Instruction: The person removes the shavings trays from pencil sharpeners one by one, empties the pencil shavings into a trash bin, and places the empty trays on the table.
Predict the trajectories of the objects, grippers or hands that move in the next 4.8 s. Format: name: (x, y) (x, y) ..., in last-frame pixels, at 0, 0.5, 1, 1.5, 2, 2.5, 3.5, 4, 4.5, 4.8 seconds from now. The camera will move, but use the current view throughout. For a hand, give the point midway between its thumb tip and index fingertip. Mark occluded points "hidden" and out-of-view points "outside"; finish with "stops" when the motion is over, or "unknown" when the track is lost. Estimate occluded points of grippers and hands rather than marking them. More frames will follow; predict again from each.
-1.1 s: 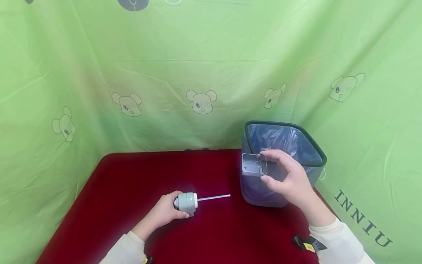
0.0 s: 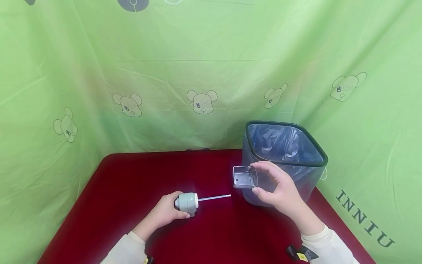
clear plastic shavings tray: (245, 177) (242, 181) (241, 186) (236, 192) (232, 196) (230, 201) (227, 207) (227, 208) (228, 210) (228, 211)
right hand: (257, 180) (255, 184) (253, 188) (248, 194) (243, 198) (240, 202) (236, 208) (237, 209) stops

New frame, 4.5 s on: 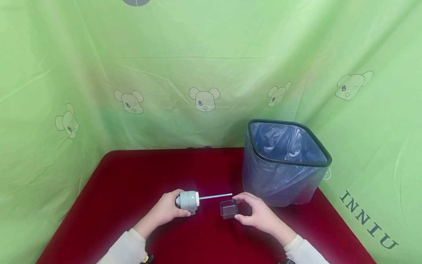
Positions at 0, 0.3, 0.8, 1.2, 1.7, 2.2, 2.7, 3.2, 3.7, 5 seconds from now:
right hand: (238, 210) (238, 211) (238, 212) (239, 213) (239, 214) (240, 215) (241, 215) (241, 216) stops

